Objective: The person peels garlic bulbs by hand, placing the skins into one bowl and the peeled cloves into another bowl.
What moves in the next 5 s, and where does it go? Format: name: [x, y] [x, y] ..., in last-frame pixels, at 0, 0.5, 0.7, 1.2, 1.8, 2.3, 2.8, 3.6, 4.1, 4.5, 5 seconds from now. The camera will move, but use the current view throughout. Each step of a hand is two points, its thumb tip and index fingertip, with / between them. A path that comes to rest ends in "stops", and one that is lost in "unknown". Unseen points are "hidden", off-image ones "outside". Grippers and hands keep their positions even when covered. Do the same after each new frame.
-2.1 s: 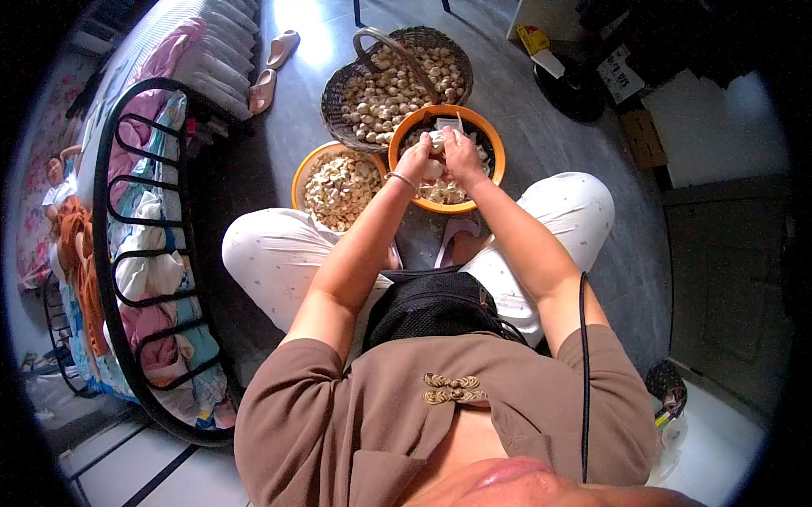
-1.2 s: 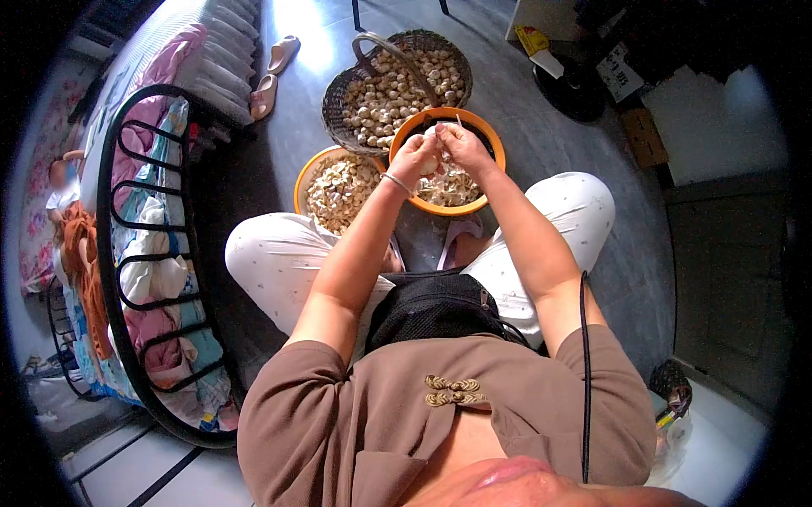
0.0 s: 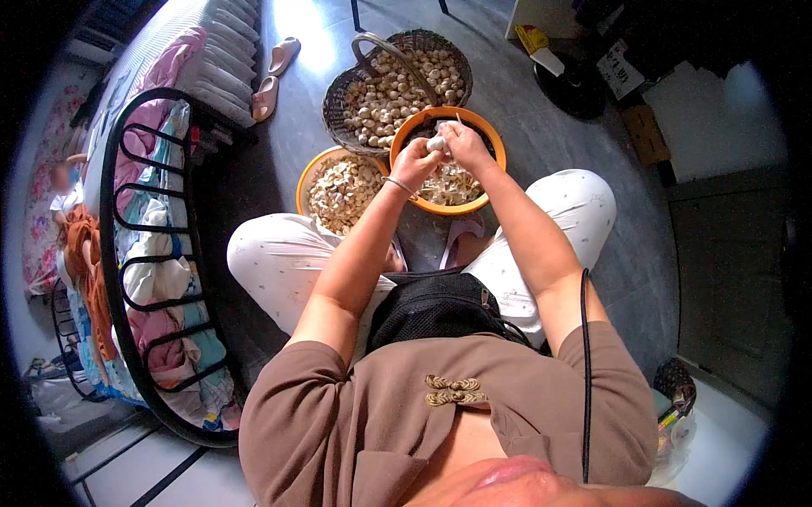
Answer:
garlic bulb with loose cloves: [436, 144] [425, 143] [427, 145] [424, 144] [435, 136] [430, 138] [433, 138] [426, 132] stops
left hand: [442, 148]/[441, 146] [431, 148]/[426, 140] [436, 148]/[429, 141] [429, 149]/[419, 141] [442, 141]/[435, 141] [437, 143]/[429, 139] [438, 143]/[433, 140] [431, 134]/[433, 137] stops
right hand: [442, 121]/[440, 129] [428, 135]/[430, 132] [427, 134]/[427, 136] [429, 130]/[431, 132] [443, 123]/[435, 129] [427, 129]/[434, 132] [440, 124]/[441, 127] [433, 123]/[437, 122] [430, 129]/[428, 132] [434, 125]/[431, 128] [437, 120]/[431, 124]

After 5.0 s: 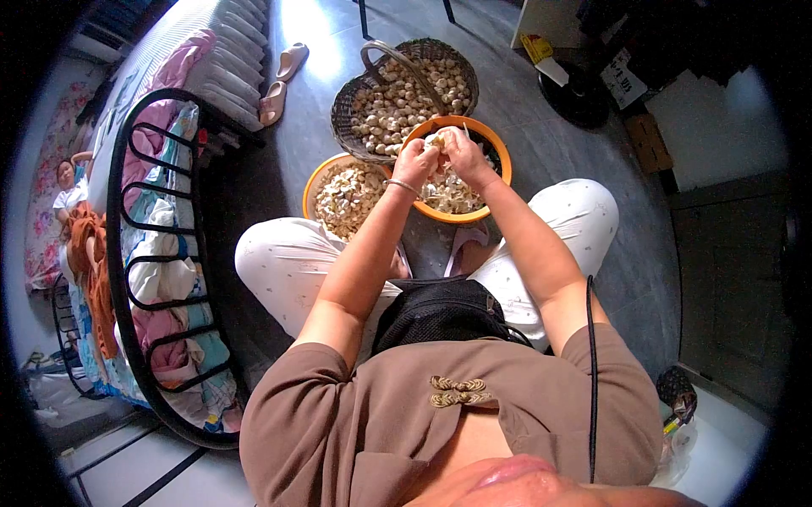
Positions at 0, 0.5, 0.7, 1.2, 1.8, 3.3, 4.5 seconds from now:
left hand: [437, 142]/[438, 147] [418, 137]/[427, 129] [417, 125]/[425, 131] [424, 134]/[433, 142] [424, 140]/[430, 146] [433, 146]/[438, 156] [433, 152]/[436, 161]
right hand: [446, 129]/[439, 133] [446, 129]/[444, 125] [442, 134]/[437, 129] [442, 137]/[434, 126] [446, 145]/[429, 132] [435, 156]/[423, 144] [435, 159]/[424, 143]

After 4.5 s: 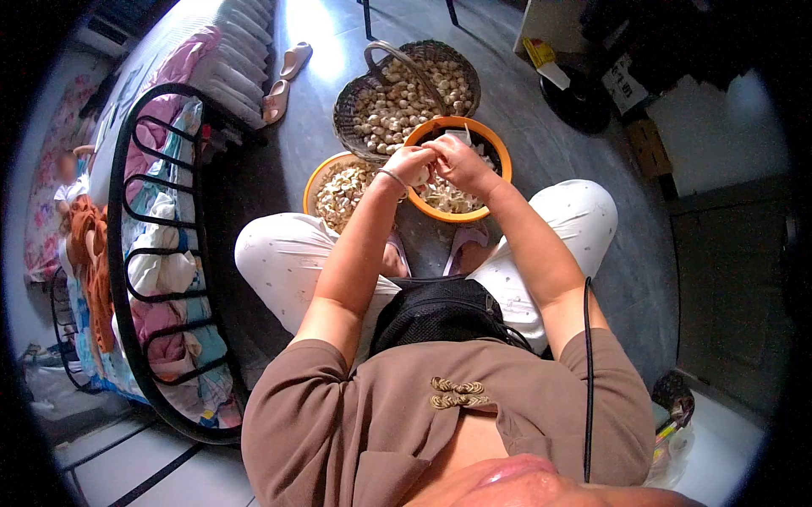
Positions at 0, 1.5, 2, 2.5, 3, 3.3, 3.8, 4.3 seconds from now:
garlic bulb with loose cloves: [431, 151] [421, 146] [446, 145] [441, 141] [438, 142] [443, 143] [452, 144] [449, 147]
left hand: [435, 151]/[437, 160] [413, 123]/[428, 135] [427, 127]/[439, 138] [451, 147]/[443, 143] [441, 141]/[437, 142] [444, 142]/[444, 147] [438, 149]/[440, 149] [431, 140]/[437, 143]
right hand: [436, 158]/[426, 141] [456, 127]/[443, 131] [461, 121]/[445, 133] [447, 127]/[446, 137] [454, 123]/[447, 138] [445, 130]/[444, 138] [462, 123]/[455, 127] [457, 127]/[451, 137]

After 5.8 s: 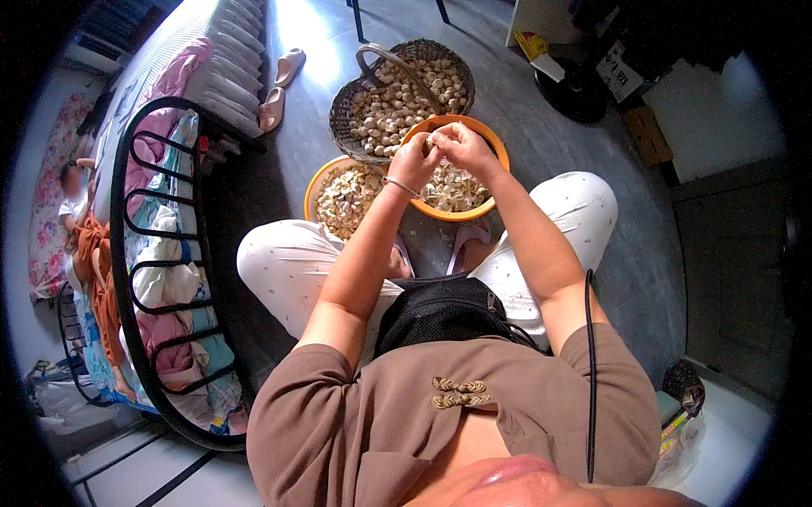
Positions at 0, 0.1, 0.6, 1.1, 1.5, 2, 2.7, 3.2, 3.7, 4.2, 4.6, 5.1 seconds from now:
left hand: [440, 143]/[432, 137] [439, 145]/[431, 137] [440, 148]/[430, 147] [437, 144]/[429, 145] [440, 139]/[438, 144] [434, 141]/[424, 134] [439, 141]/[443, 140] [441, 144]/[439, 141] [439, 143]/[437, 141] [427, 131]/[435, 133] [441, 143]/[439, 135] [437, 144]/[439, 133]

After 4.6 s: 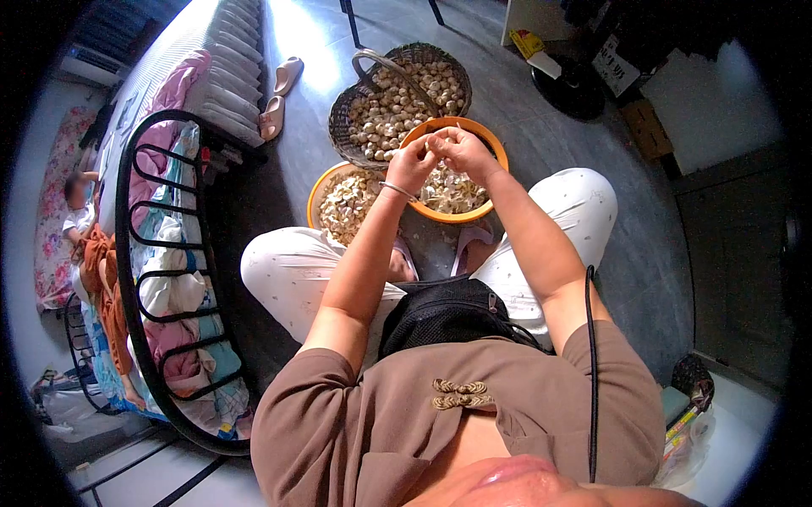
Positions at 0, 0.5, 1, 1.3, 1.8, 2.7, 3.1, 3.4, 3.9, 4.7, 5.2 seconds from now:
left hand: [437, 146]/[435, 138] [433, 147]/[435, 136] [433, 145]/[438, 159] [433, 146]/[441, 159] [428, 139]/[429, 151] [421, 138]/[431, 145] [426, 139]/[436, 156] [431, 137]/[442, 157] [432, 143]/[439, 157] [421, 135]/[431, 151] [424, 134]/[434, 138]
right hand: [432, 134]/[432, 139] [426, 140]/[429, 137] [431, 135]/[431, 137] [440, 126]/[429, 135] [438, 125]/[437, 135] [438, 127]/[431, 131] [434, 132]/[426, 134] [435, 132]/[426, 134] [431, 131]/[423, 138] [424, 148]/[416, 141] [429, 136]/[423, 136]

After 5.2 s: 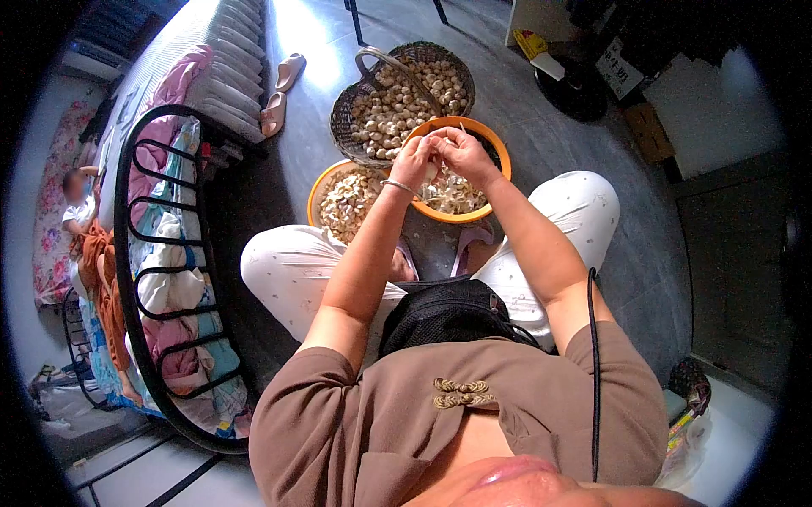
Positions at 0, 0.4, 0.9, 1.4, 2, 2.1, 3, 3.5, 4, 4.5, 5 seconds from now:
garlic bulb with loose cloves: [433, 144] [435, 147] [434, 145] [429, 142] [443, 150] [447, 150] [452, 147] [404, 158] hidden hidden hidden
whole white garlic bulb: [429, 172] [431, 171] hidden hidden hidden hidden [395, 147] [409, 153] [421, 158] [431, 163] [443, 148]
left hand: [428, 134]/[438, 138] [428, 136]/[436, 142] [432, 134]/[433, 142] [430, 135]/[432, 141] [431, 136]/[438, 138] [432, 134]/[441, 137] [375, 113]/[403, 113] [415, 151]/[421, 145] [417, 151]/[430, 149] [403, 137]/[434, 138] [408, 127]/[434, 130]
right hand: [433, 136]/[427, 136] [438, 132]/[431, 133] [437, 133]/[431, 131] [436, 132]/[430, 131] [449, 127]/[442, 139] [453, 126]/[443, 139] [456, 126]/[442, 133] [392, 131]/[385, 141] [348, 137]/[342, 149] [449, 151]/[448, 141] [436, 154]/[437, 139]

